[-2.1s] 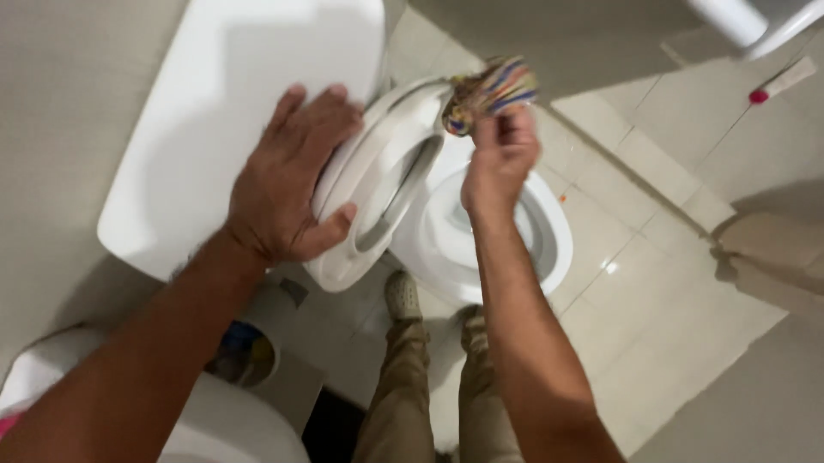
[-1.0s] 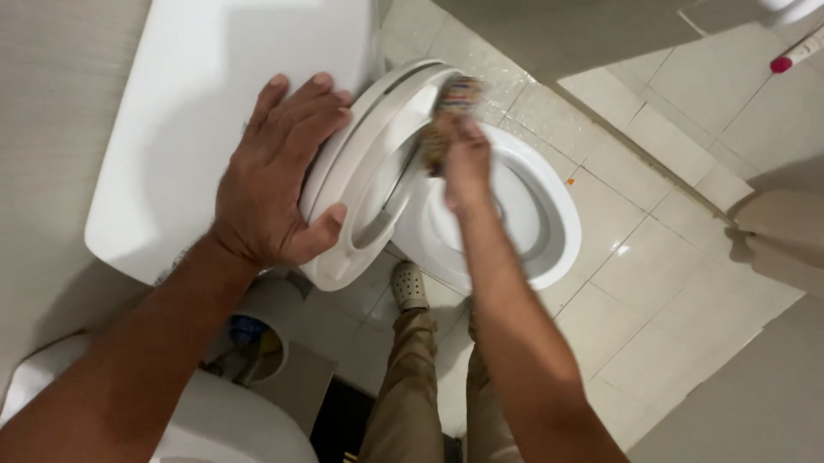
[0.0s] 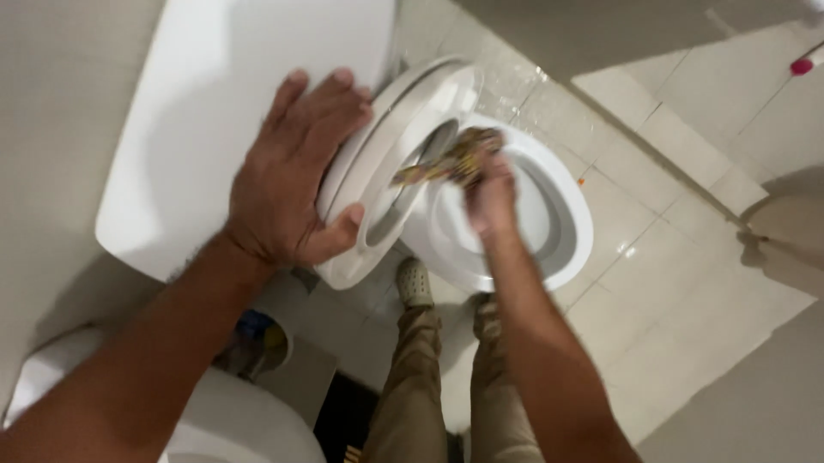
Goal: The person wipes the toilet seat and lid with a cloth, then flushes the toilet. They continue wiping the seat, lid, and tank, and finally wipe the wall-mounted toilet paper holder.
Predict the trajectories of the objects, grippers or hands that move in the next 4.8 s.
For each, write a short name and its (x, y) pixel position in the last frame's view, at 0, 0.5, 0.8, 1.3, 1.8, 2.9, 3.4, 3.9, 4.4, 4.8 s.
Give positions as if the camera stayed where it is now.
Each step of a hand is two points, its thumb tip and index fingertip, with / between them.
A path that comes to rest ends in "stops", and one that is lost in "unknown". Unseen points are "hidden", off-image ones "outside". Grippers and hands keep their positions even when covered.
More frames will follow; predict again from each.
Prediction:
multicolored plaid cloth: (457, 157) (448, 171) (478, 119) (443, 169) (471, 143) (421, 205) (436, 162) (363, 255) (398, 169) (404, 166)
left hand: (361, 212)/(369, 117) (366, 209)/(370, 111) (369, 214)/(371, 115) (369, 204)/(373, 107) (374, 203)/(377, 106) (357, 206)/(366, 105) (347, 199)/(358, 100) (342, 210)/(354, 108) stops
right hand: (480, 151)/(470, 146) (448, 169)/(446, 162) (462, 138)/(466, 127) (438, 167)/(439, 180) (462, 148)/(469, 140) (417, 202)/(418, 210) (437, 182)/(429, 152) (366, 258)/(350, 255) (392, 201)/(403, 199) (424, 146)/(414, 149)

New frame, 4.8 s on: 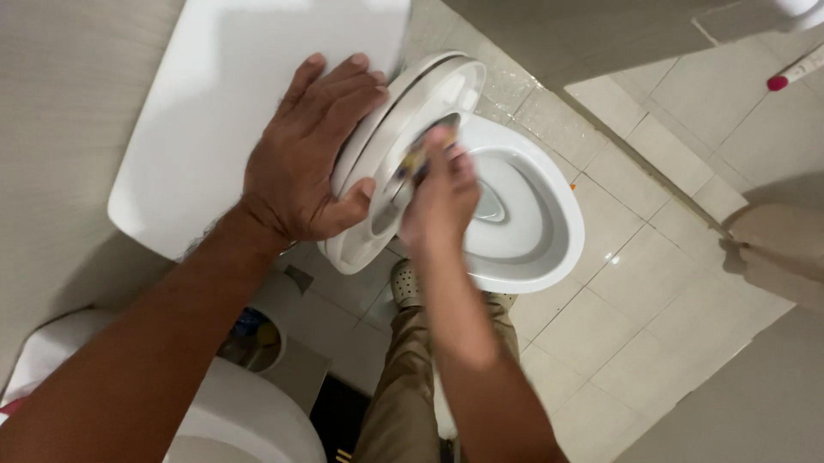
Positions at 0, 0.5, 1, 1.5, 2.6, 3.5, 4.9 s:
multicolored plaid cloth: (418, 154) (391, 234) (384, 256) (409, 247) (476, 174) (445, 179) (513, 128)
left hand: (371, 183)/(383, 93) (378, 187)/(390, 96) (389, 190)/(399, 98) (381, 191)/(393, 100) (382, 189)/(391, 96) (382, 192)/(388, 100) (389, 195)/(391, 101)
right hand: (438, 135)/(427, 139) (385, 255)/(388, 237) (379, 264)/(372, 268) (418, 243)/(412, 243) (484, 176)/(489, 172) (439, 180)/(441, 177) (523, 118)/(519, 114)

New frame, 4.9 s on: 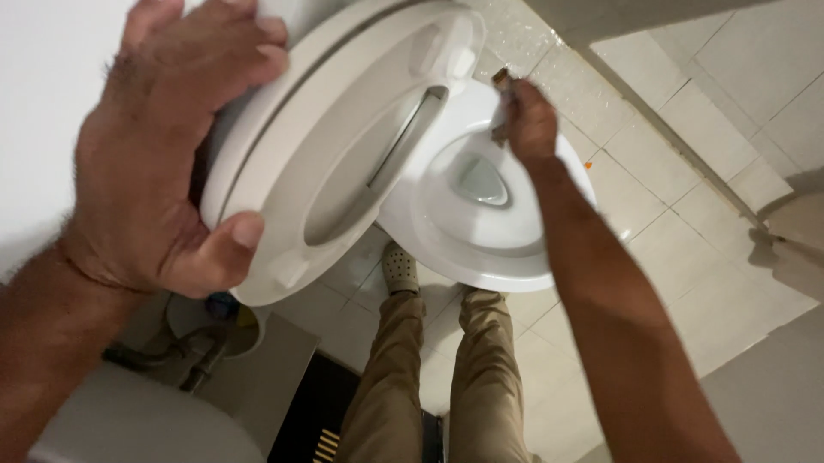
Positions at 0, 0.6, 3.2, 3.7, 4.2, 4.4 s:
multicolored plaid cloth: (502, 100) (513, 99) (500, 277) (421, 220) (403, 195) (403, 220)
left hand: (254, 220)/(270, 62) (273, 219)/(282, 61) unknown
right hand: (514, 88)/(510, 83) (491, 140)/(517, 95) (442, 261)/(471, 253) (423, 236)/(427, 216) (406, 220)/(408, 186) (415, 226)/(409, 212)

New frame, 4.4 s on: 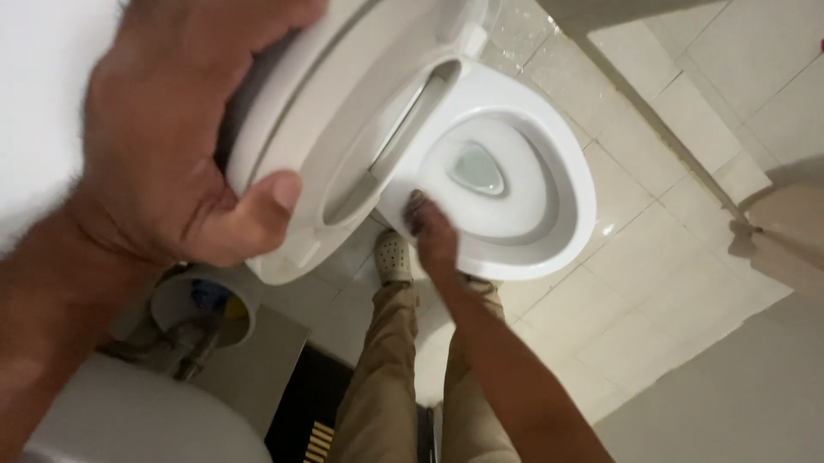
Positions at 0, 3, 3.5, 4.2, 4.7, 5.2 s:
multicolored plaid cloth: (415, 208) (474, 249) (587, 237) (594, 319) outside outside
left hand: (292, 179)/(298, 11) (289, 162)/(288, 17) (288, 152)/outside (243, 150)/outside outside outside
right hand: (428, 215)/(421, 201) (475, 264)/(469, 249) (580, 239)/(585, 233) (634, 320)/(599, 291) outside outside

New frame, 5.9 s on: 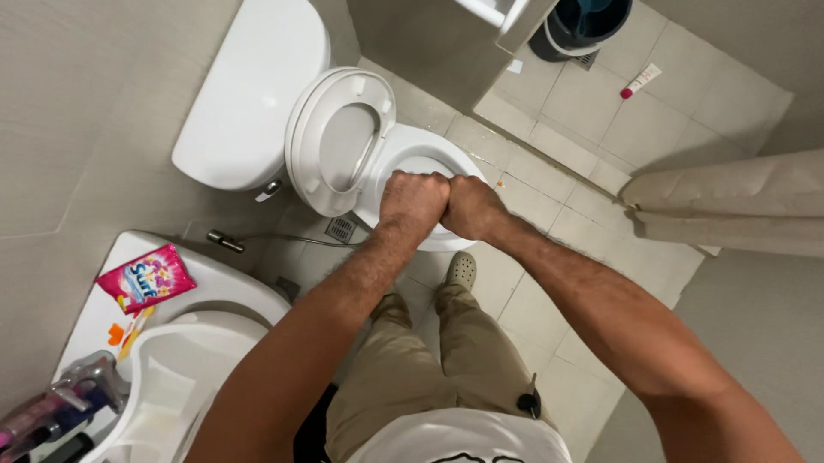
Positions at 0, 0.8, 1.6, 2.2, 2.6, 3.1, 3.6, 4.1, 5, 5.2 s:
multicolored plaid cloth: hidden hidden hidden hidden (452, 169) (436, 240) (446, 253) (468, 286) (466, 253) (462, 262)
left hand: (432, 186)/(434, 194) (443, 192)/(437, 193) (435, 173)/(438, 183) (446, 182)/(440, 188) (446, 178)/(449, 166) (437, 248)/(434, 230) (326, 250)/(329, 242) (482, 312)/(472, 305) (396, 253)/(404, 238) (420, 268)/(426, 259)
right hand: (444, 214)/(450, 209) (448, 182)/(456, 179) (444, 186)/(451, 183) (453, 176)/(463, 177) (459, 174)/(461, 164) (449, 263)/(450, 244) (532, 247)/(524, 250) (474, 285)/(467, 274) (546, 259)/(543, 255) (548, 262)/(544, 258)

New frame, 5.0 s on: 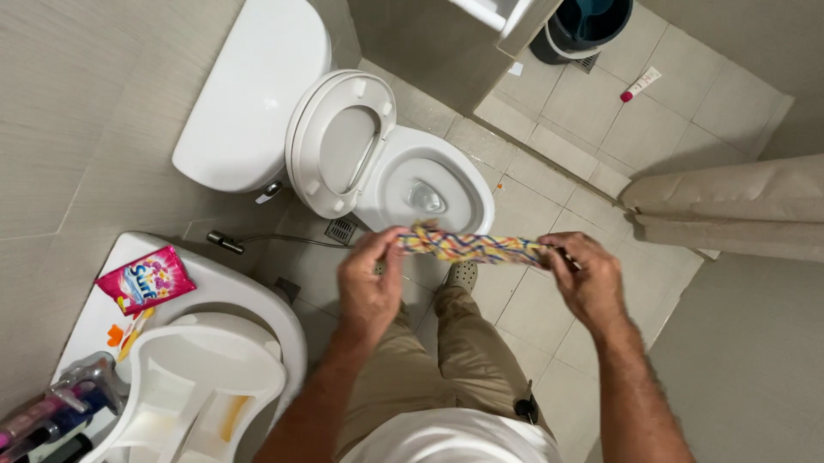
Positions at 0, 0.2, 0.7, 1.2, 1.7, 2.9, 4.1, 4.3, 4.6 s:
multicolored plaid cloth: (466, 246) (461, 255) (430, 302) (399, 253) (415, 269) (463, 251) (430, 235) (422, 264) (418, 225)
left hand: (396, 246)/(405, 231) (421, 261)/(426, 252) (408, 286)/(417, 273) (425, 270)/(433, 253) (386, 263)/(394, 255) (436, 263)/(435, 266) (406, 244)/(407, 260) (415, 255)/(414, 231) (450, 247)/(441, 221)
right hand: (545, 252)/(542, 248) (547, 255)/(543, 251) (456, 307)/(454, 303) (490, 283)/(497, 252) (470, 273)/(469, 270) (559, 271)/(560, 286) (474, 282)/(473, 280) (447, 272)/(435, 268) (437, 219)/(412, 216)

